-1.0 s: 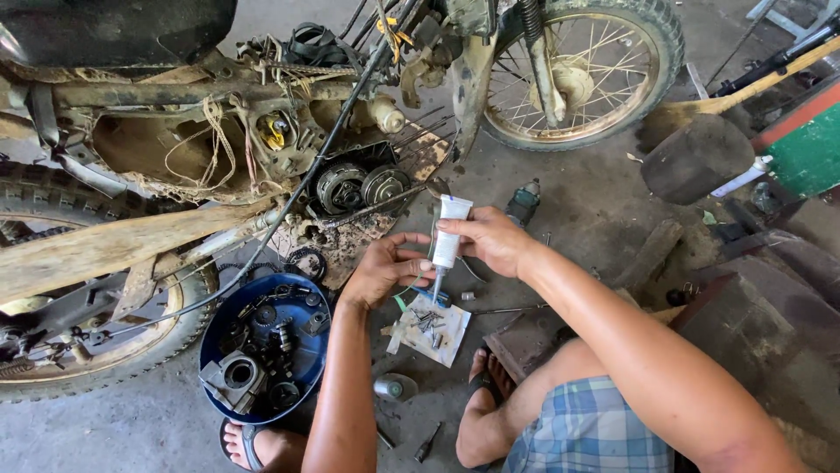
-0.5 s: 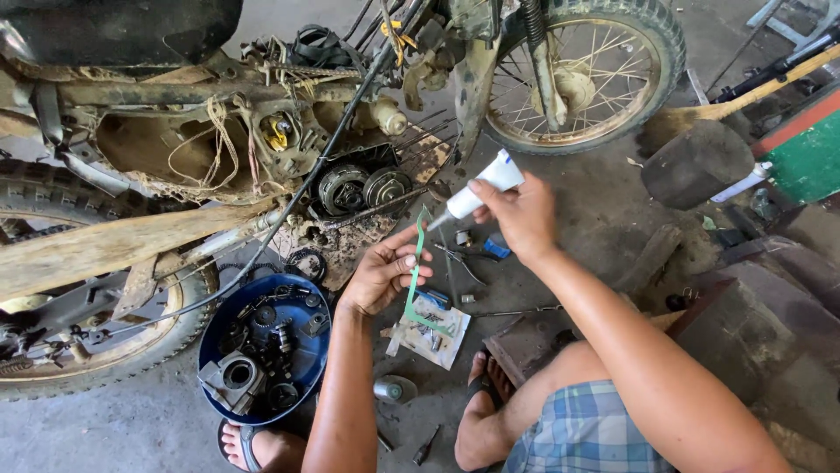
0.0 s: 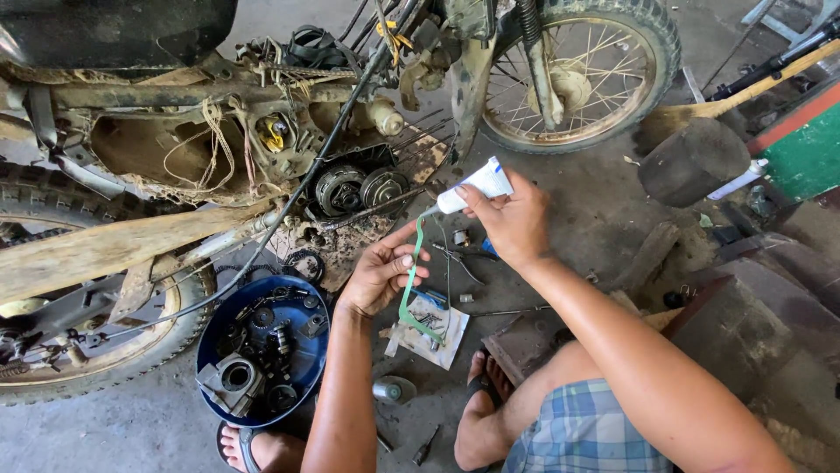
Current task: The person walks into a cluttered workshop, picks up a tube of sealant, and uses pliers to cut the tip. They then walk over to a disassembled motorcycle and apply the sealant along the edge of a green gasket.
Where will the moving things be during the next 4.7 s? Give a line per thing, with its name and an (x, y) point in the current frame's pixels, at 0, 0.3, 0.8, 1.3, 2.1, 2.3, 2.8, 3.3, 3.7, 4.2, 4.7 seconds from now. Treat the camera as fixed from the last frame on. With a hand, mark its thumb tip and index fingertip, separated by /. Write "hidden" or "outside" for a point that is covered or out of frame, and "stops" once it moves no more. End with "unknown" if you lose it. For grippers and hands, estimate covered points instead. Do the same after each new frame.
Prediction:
white sealant tube: (474, 187) (468, 193) (459, 203) (449, 213) (439, 232) (437, 236) (431, 240) (432, 235) (428, 244) (423, 255) (422, 262)
green gasket: (417, 279) (418, 279) (416, 275) (414, 274) (411, 273) (410, 273) (409, 273) (406, 272) (407, 272) (405, 266) (404, 264)
left hand: (412, 258)/(418, 222) (410, 257)/(416, 222) (406, 252)/(412, 219) (403, 251)/(409, 218) (399, 247)/(405, 218) (397, 246)/(405, 218) (395, 244)/(403, 217) (393, 244)/(403, 219) (390, 243)/(398, 217) (382, 237)/(389, 214) (380, 234)/(386, 210)
right hand: (466, 188)/(471, 182) (458, 194)/(467, 188) (445, 208)/(461, 197) (434, 220)/(452, 201) (423, 241)/(438, 214) (423, 245)/(436, 219) (416, 253)/(430, 225) (416, 247)/(431, 219) (415, 255)/(429, 226) (410, 266)/(421, 238) (408, 276)/(418, 249)

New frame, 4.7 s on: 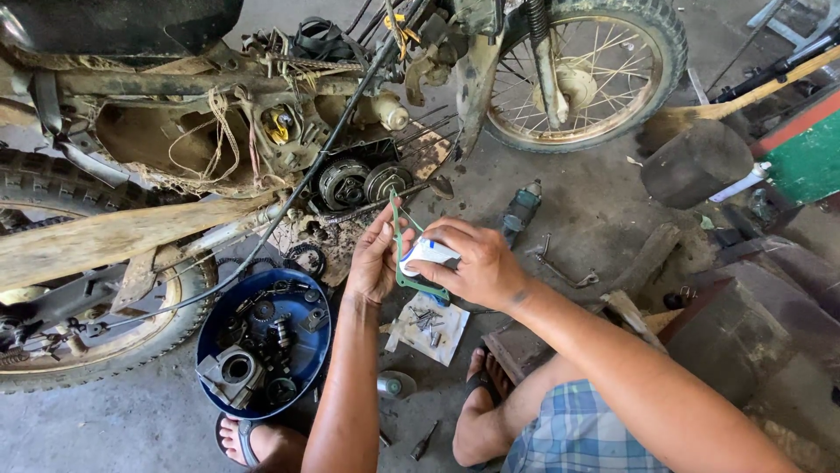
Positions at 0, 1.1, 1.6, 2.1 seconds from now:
white sealant tube: (428, 254) (431, 266) (433, 269) (430, 278)
right hand: (413, 267)/(425, 241) (415, 281)/(426, 256) (419, 283)/(429, 261) (420, 295)/(426, 270)

